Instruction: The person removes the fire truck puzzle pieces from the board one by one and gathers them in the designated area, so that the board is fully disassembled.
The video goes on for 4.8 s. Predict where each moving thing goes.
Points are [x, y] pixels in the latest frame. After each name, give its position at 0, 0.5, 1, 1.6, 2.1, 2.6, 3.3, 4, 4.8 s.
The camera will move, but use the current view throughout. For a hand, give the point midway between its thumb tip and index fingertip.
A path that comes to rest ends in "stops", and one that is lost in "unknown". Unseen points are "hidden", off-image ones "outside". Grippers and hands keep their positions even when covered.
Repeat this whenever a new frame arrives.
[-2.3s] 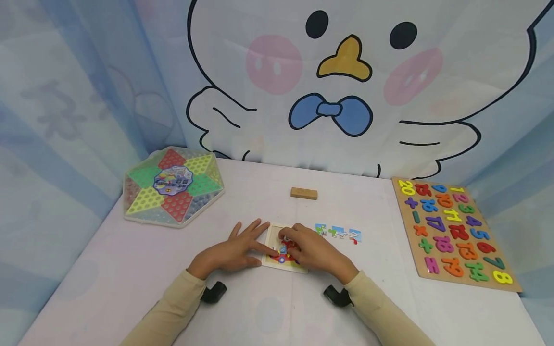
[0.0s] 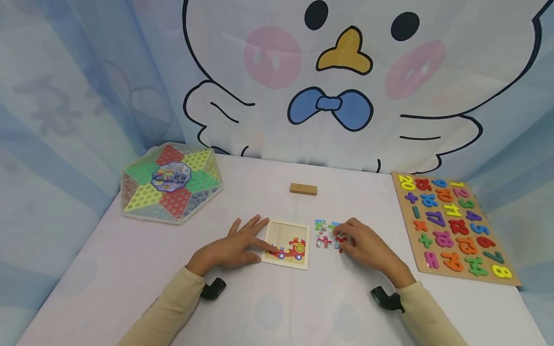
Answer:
right hand: [338, 240] [336, 240] [335, 239] [337, 231] [309, 229] [294, 246] [297, 246] stops

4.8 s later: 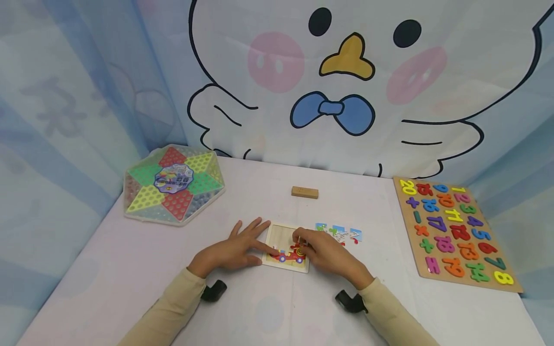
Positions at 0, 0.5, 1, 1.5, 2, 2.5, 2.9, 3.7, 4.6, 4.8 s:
red puzzle piece with yellow hose reel: [299, 247] [300, 246] [300, 246] [314, 240] [359, 249] stops
right hand: [298, 245] [299, 243] [299, 243] [315, 238] [358, 247] [353, 246] [351, 247] [352, 246] [277, 250] [276, 252]

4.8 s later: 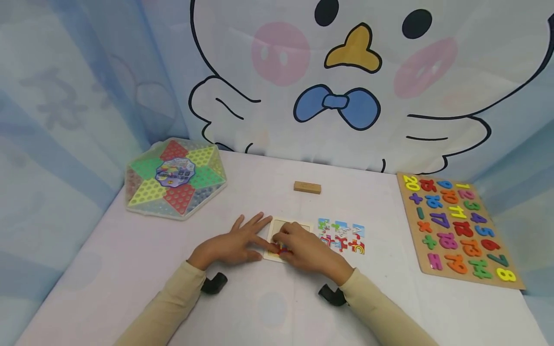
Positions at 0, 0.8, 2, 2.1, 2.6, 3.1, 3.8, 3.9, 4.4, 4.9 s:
corner puzzle piece with red truck bumper: [274, 252] [276, 248] [285, 246] [296, 245] [328, 256] stops
right hand: [278, 248] [279, 247] [287, 241] [296, 241] [329, 252] [324, 251] [324, 251] [324, 250] [322, 246] [288, 244]

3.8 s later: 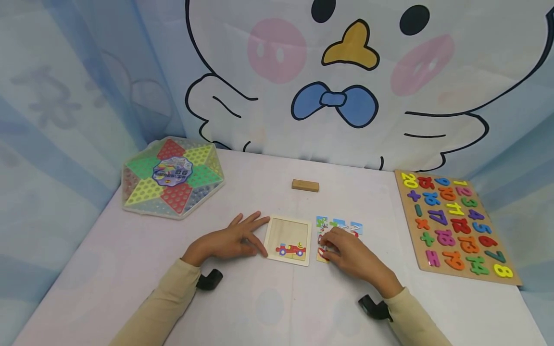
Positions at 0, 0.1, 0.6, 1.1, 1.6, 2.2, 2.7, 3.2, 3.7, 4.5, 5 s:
edge puzzle piece with truck front wheel: [284, 251] [284, 251] [284, 251] [284, 251] [282, 251] [283, 250] [284, 250] [305, 236] [343, 238] [341, 257] [338, 256]
right hand: [322, 249] [322, 248] [321, 244] [287, 242] [285, 249] [285, 249] [285, 248] [305, 237] [343, 236] [340, 255] [338, 253]

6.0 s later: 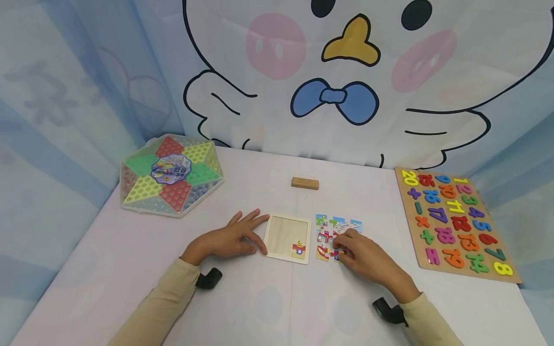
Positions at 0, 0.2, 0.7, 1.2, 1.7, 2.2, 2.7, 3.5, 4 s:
corner puzzle piece with truck rear wheel: [299, 250] [299, 250] [299, 250] [299, 251] [298, 250] [297, 249] [348, 235] [360, 257] [358, 257]
right hand: [336, 251] [330, 248] [294, 246] [297, 251] [297, 249] [297, 250] [342, 238] [355, 255] [354, 255]

